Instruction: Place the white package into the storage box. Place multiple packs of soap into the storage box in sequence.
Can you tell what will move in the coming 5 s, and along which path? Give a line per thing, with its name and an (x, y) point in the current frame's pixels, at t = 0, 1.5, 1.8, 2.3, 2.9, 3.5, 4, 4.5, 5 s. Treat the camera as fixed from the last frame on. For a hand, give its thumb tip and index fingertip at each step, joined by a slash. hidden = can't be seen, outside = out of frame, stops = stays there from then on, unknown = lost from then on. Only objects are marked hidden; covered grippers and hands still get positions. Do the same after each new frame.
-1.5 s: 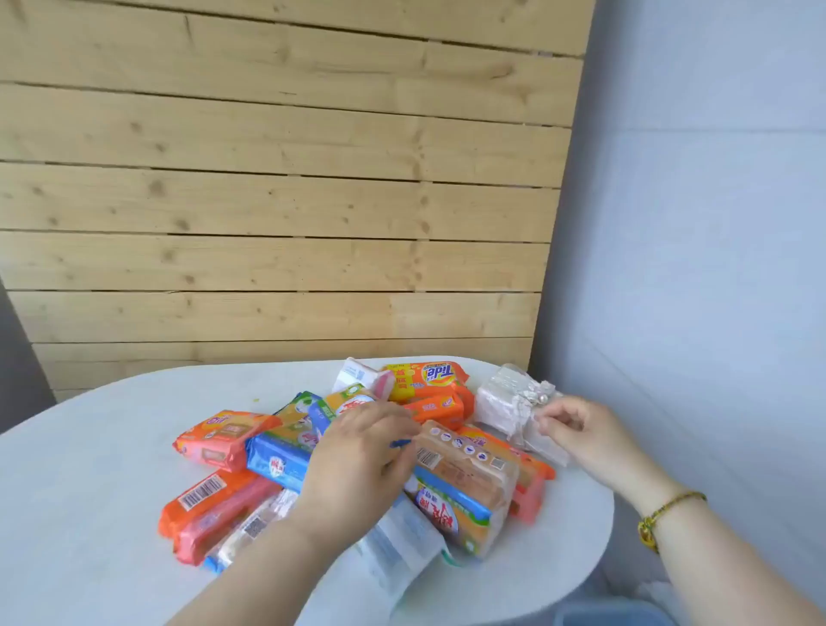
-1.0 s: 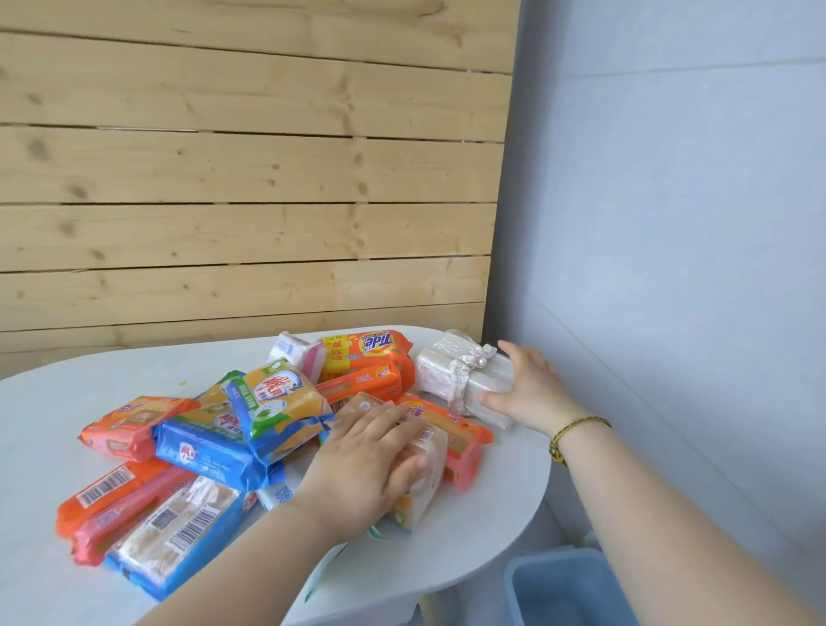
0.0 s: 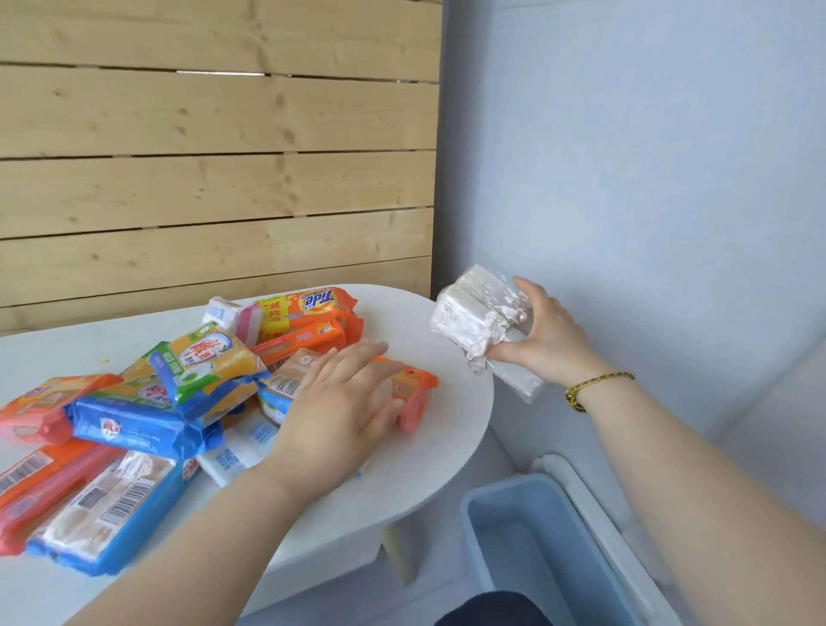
white plastic-wrapped package: (484, 328) (497, 557) (501, 554) (499, 555) (513, 556) stops
tan double pack of soap: (294, 385) (294, 385) (294, 385) (294, 385) (294, 385) (294, 385) (281, 437) (316, 434) (468, 467)
left hand: (397, 397)/(400, 374) (475, 511)/(479, 477) (476, 509)/(480, 476) (474, 509)/(478, 476) (484, 510)/(488, 482) (349, 556)/(373, 535) (265, 544)/(267, 494) (260, 553)/(278, 523) (342, 596)/(385, 556)
right hand: (478, 349)/(507, 274) (522, 569)/(486, 520) (521, 563)/(497, 518) (520, 560)/(502, 515) (549, 560)/(522, 518) (469, 468)/(455, 435) (292, 438)/(312, 334) (335, 428)/(343, 336) (483, 458)/(466, 349)

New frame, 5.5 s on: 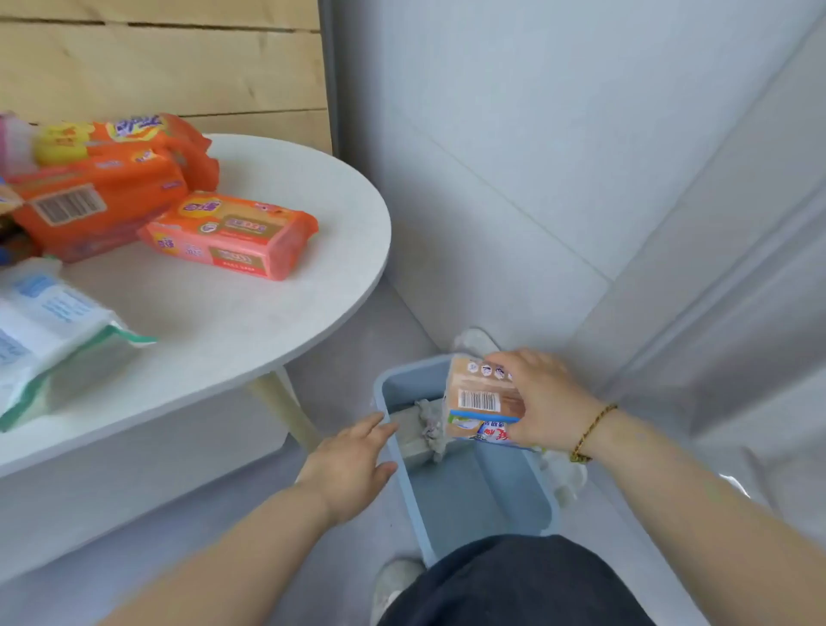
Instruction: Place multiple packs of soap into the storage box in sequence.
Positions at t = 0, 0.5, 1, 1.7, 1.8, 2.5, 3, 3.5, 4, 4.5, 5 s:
tan double pack of soap: (484, 400) (437, 473) (423, 476) (436, 472) (440, 467) stops
blue and yellow soap pack: outside outside outside outside outside outside outside outside (43, 97) (507, 377) (452, 507)
left hand: (397, 445)/(402, 399) (418, 464)/(400, 410) (418, 467)/(397, 406) (414, 443)/(410, 390) (416, 431)/(417, 382) outside outside outside outside (356, 425)/(371, 414) (417, 465)/(400, 404)
right hand: (483, 424)/(475, 352) (453, 483)/(432, 435) (446, 472)/(425, 451) (465, 508)/(451, 455) (469, 483)/(462, 454) (116, 255)/(119, 226) outside outside (53, 120)/(45, 92) (513, 394)/(503, 344) (488, 502)/(450, 469)

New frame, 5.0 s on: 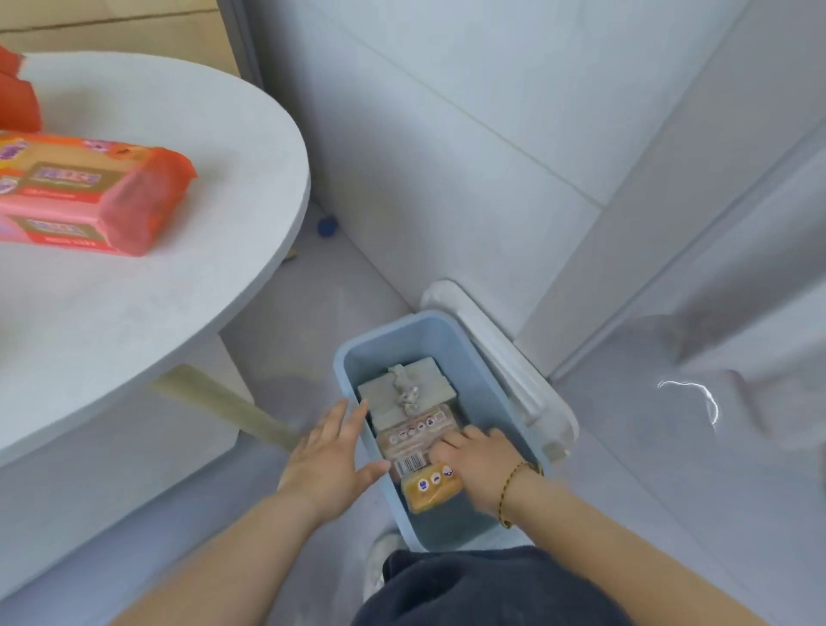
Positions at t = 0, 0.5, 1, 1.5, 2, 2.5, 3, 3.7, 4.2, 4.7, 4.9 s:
blue and yellow soap pack: outside outside outside outside outside outside outside (232, 230) (471, 462) (434, 512) (435, 512)
left hand: (390, 449)/(363, 381) (394, 470)/(371, 397) (394, 470)/(371, 398) (355, 454)/(360, 397) outside outside outside outside (362, 443)/(361, 407) (398, 480)/(378, 410) (399, 482)/(378, 409)
right hand: (475, 474)/(430, 442) (442, 467)/(422, 440) (449, 472)/(430, 445) (457, 445)/(453, 464) (252, 324)/(209, 336) outside outside (281, 298)/(111, 201) (490, 456)/(466, 448) (462, 503)/(427, 478) (459, 508)/(431, 464)

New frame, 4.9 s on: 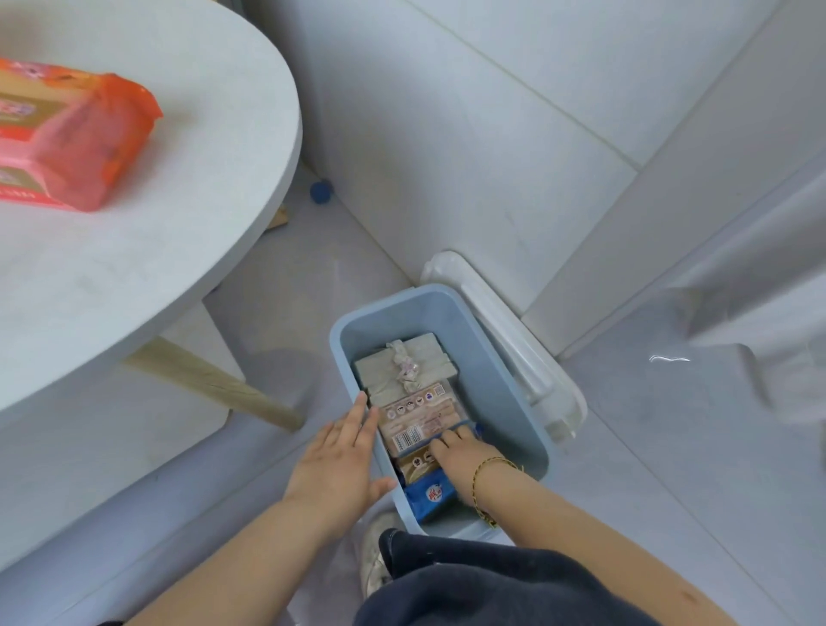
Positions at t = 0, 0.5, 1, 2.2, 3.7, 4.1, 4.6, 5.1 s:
orange and pink soap pack: (62, 136) (62, 136) (62, 136) (21, 147) (474, 379) (462, 392) (478, 421) (468, 403)
left hand: (400, 463)/(377, 387) (391, 458)/(378, 386) (281, 456)/(317, 378) unknown
right hand: (461, 487)/(431, 441) (468, 434)/(449, 436) (456, 349)/(439, 354) outside/(6, 138) (481, 402)/(493, 378) (470, 410)/(482, 377) (451, 485)/(468, 433) (460, 472)/(459, 400)

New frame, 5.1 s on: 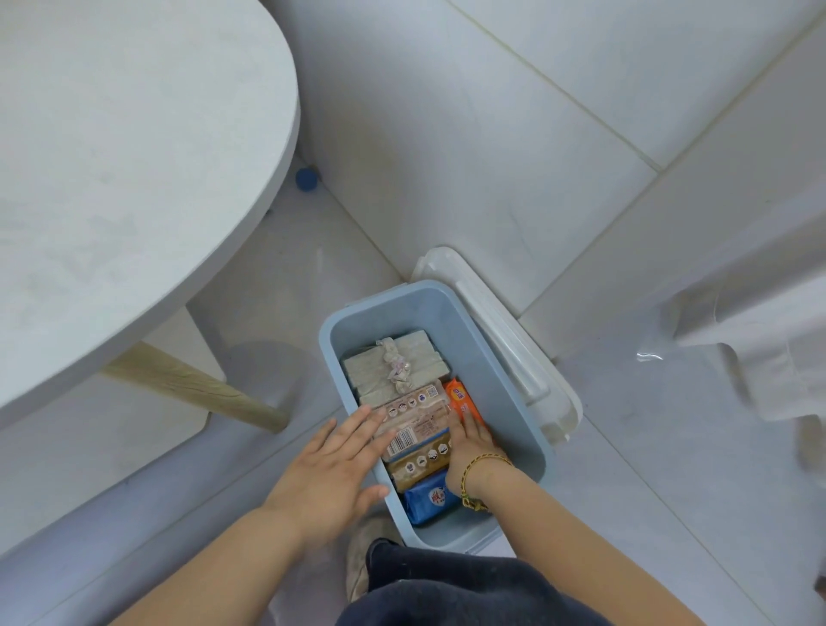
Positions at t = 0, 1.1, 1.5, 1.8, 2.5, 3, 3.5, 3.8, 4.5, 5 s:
white and green soap pack: hidden hidden hidden hidden hidden (156, 144) (405, 351) (378, 354) (365, 344) (385, 338)

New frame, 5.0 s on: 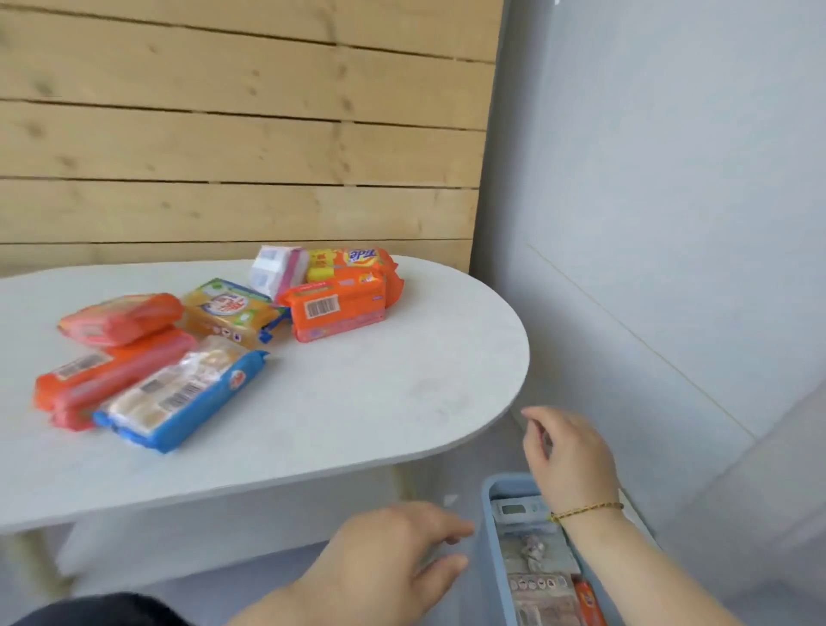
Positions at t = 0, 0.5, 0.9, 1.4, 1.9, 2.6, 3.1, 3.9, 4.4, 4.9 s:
blue and clear soap pack: (181, 391) (207, 376) (214, 376) (357, 376) (602, 460) (530, 535) (528, 523) (525, 535) hidden hidden
left hand: (475, 534)/(494, 495) (218, 412)/(185, 342) (199, 410)/(173, 334) (374, 402)/(329, 335) (546, 536)/(527, 445) (491, 581)/(504, 545) (485, 579)/(504, 546) (476, 519)/(487, 491) (141, 363)/(84, 302) (117, 372)/(71, 305)
right hand: (523, 431)/(511, 431) (318, 452)/(319, 458) (323, 454)/(324, 460) (361, 346)/(342, 368) (577, 455)/(586, 424) (531, 536)/(506, 508) (509, 534)/(497, 484) (557, 454)/(534, 441) (289, 368)/(279, 356) (189, 316)/(207, 278)

